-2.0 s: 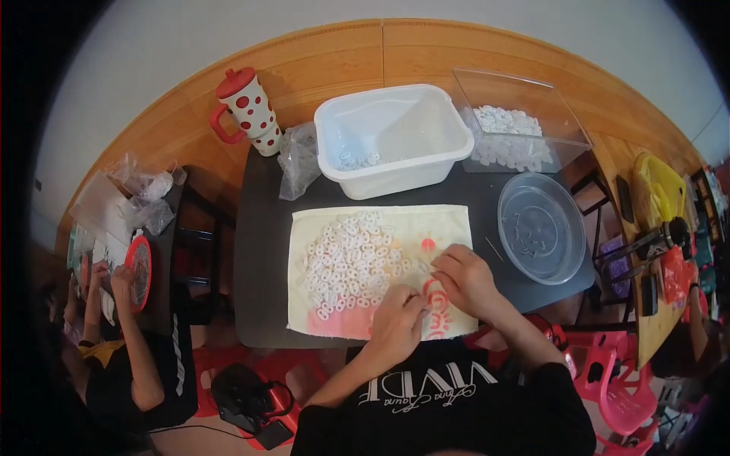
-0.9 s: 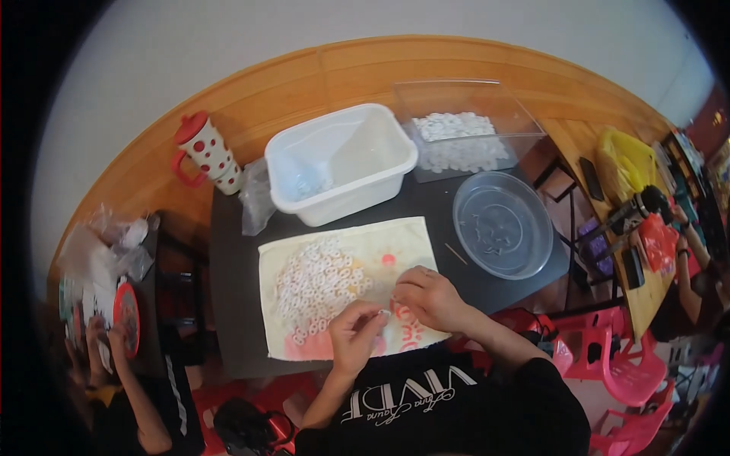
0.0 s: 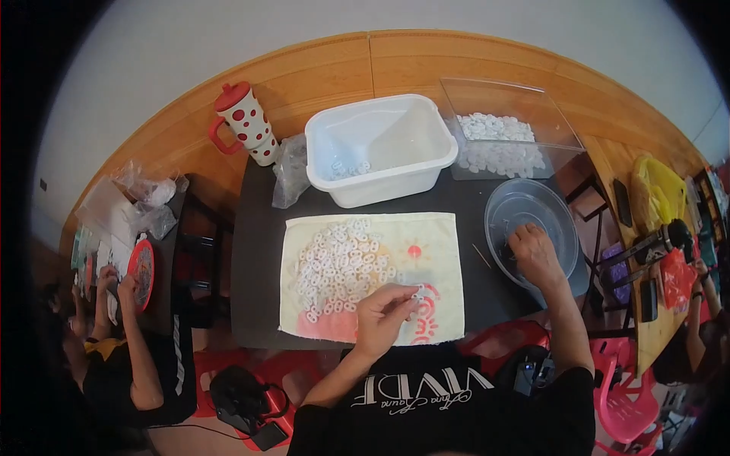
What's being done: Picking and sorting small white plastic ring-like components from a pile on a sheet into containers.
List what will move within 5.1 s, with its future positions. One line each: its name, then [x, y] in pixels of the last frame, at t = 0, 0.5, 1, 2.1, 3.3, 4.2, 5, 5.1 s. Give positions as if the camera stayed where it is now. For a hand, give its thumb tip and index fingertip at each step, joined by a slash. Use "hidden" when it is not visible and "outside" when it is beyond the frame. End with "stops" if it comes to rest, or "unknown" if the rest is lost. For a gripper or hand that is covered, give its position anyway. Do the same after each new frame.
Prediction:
small white plastic ring piece: [417, 295] [413, 300] [413, 300] [401, 300] [404, 298] [390, 291] [396, 293] [395, 293]
left hand: [412, 302]/[416, 291] [408, 305]/[412, 292] [408, 304]/[413, 293] [399, 305]/[401, 298] [403, 304]/[402, 296] [385, 293]/[386, 286] [389, 296]/[386, 280] [389, 297]/[387, 280]
right hand: [518, 249]/[517, 247] [526, 238]/[524, 235] [442, 287]/[443, 283] [411, 299]/[406, 298] [409, 297]/[405, 287] [436, 275]/[433, 271] [435, 285]/[430, 279] [436, 284]/[430, 279]

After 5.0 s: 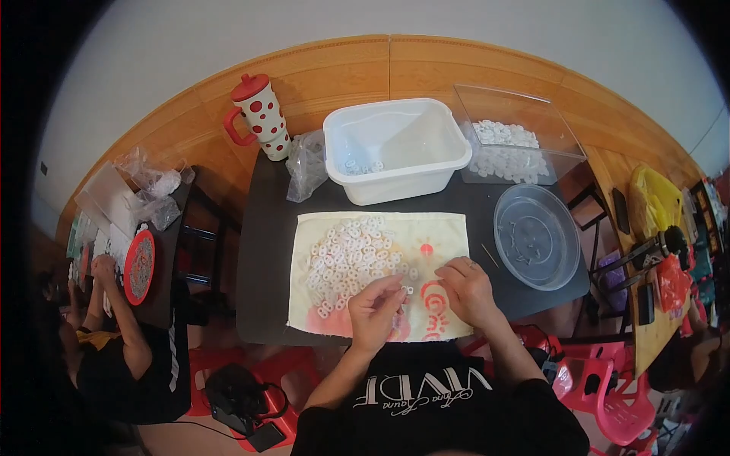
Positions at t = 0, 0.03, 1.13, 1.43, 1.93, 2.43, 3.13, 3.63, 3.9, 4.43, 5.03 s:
left hand: [402, 293]/[400, 276] [402, 293]/[400, 277] [415, 302]/[414, 278] [412, 302]/[412, 281] [412, 303]/[415, 285] [410, 305]/[415, 292] [406, 312]/[411, 304] [405, 319]/[410, 309] [404, 318]/[412, 300] [405, 317]/[412, 301] [408, 311]/[409, 302]
right hand: [446, 284]/[441, 277] [447, 283]/[442, 277] [428, 289]/[421, 281] [427, 295]/[418, 287] [427, 299]/[419, 291] [430, 302]/[420, 300] [429, 314]/[420, 307] [427, 316]/[419, 310] [439, 298]/[438, 295] [459, 222]/[457, 219] [414, 281]/[417, 276]

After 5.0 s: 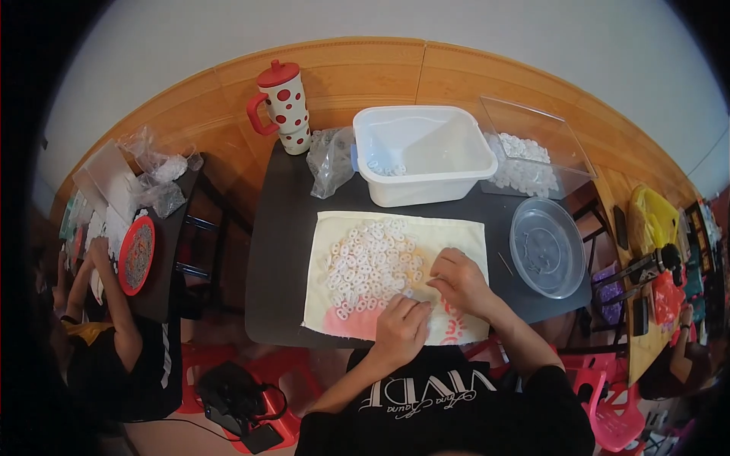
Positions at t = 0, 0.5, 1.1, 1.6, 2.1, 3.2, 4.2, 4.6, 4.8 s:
left hand: [426, 314]/[429, 305] [425, 312]/[426, 304] [419, 307]/[419, 300] [422, 304]/[422, 297] [417, 306]/[419, 296] [422, 307]/[421, 298] [422, 303]/[425, 292] stops
right hand: [432, 285]/[436, 280] [428, 264]/[429, 259] [425, 268]/[426, 263] [493, 269]/[493, 264] [517, 263]/[516, 260] [529, 253]/[528, 246] [455, 293]/[454, 290] [441, 295]/[438, 294] [439, 298]/[439, 295]

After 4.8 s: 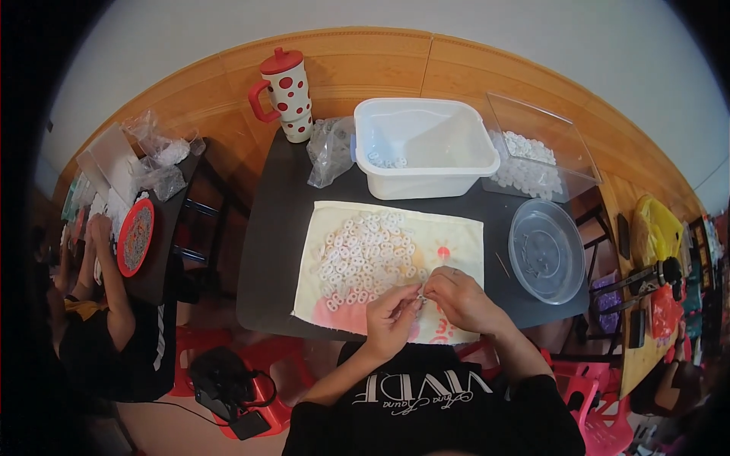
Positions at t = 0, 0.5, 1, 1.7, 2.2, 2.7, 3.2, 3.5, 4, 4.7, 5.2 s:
small white plastic ring piece: [421, 295] [423, 298] [406, 293] [404, 293] [406, 296] [409, 299] [407, 299] [408, 298] [411, 298] hidden hidden
small white plastic ring piece: hidden hidden hidden hidden [425, 282] [409, 287] [407, 293] [408, 296] [411, 297] hidden hidden
left hand: [415, 302]/[418, 286] [417, 301]/[420, 285] [398, 299]/[400, 288] [396, 301]/[395, 288] [399, 301]/[399, 287] [403, 304]/[401, 282] [403, 305]/[403, 284] [402, 304]/[403, 285] [405, 303]/[409, 289] [405, 309]/[409, 298] [400, 314]/[421, 283]
right hand: [432, 296]/[432, 293] [440, 282]/[437, 276] [433, 280]/[430, 267] [427, 295]/[432, 286] [428, 287]/[425, 283] [416, 290]/[411, 283] [416, 294]/[411, 290] [416, 299]/[411, 293] [420, 300]/[417, 296] [427, 313]/[415, 307] [425, 320]/[414, 312]

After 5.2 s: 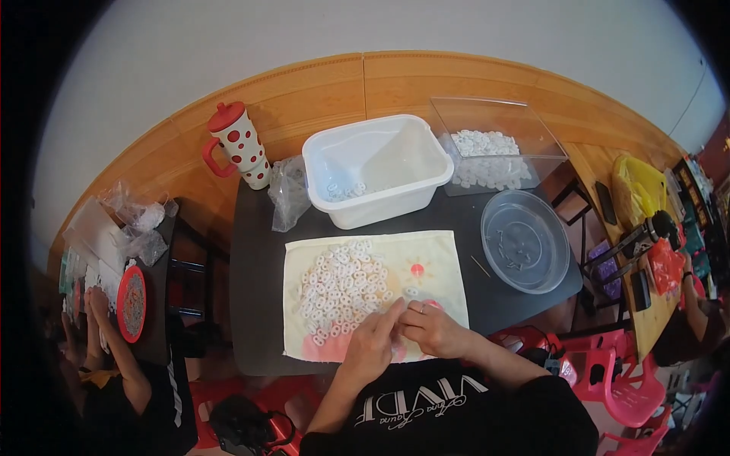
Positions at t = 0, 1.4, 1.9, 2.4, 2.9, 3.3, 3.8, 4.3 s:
left hand: [388, 335]/[400, 303] [394, 329]/[400, 304] [392, 332]/[393, 327] [390, 339]/[390, 335] [391, 336]/[391, 333] [401, 333]/[396, 313] [400, 339]/[397, 321] [400, 340]/[397, 326]
right hand: [414, 336]/[401, 331] [410, 324]/[402, 322] [413, 332]/[404, 328] [414, 342]/[404, 334] [410, 334]/[403, 331] [403, 320]/[401, 319] [403, 328]/[400, 329] [403, 332]/[403, 332]

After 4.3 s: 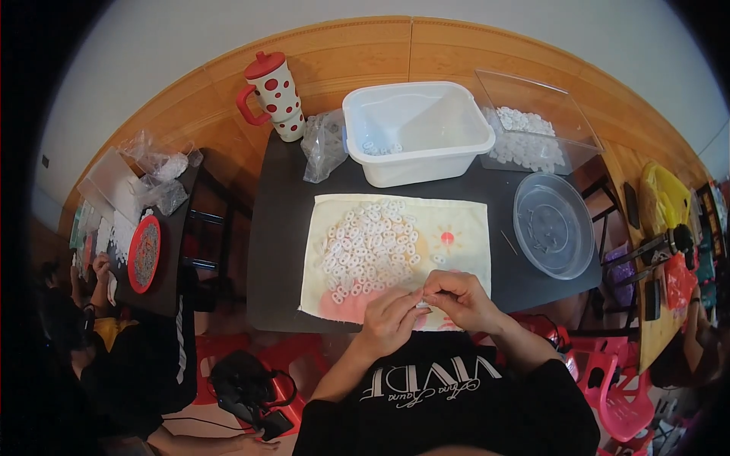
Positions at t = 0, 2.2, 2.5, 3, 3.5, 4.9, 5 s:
left hand: [421, 307]/[421, 291] [415, 305]/[415, 298] [415, 304]/[414, 297] [414, 290]/[420, 278] [419, 288]/[424, 280] [412, 281]/[419, 262] [414, 282]/[421, 264]
right hand: [427, 298]/[427, 298] [420, 231]/[416, 225] [430, 241]/[427, 236] [454, 287]/[453, 279] [549, 249]/[546, 242] [436, 282]/[438, 278] [438, 281]/[440, 278]

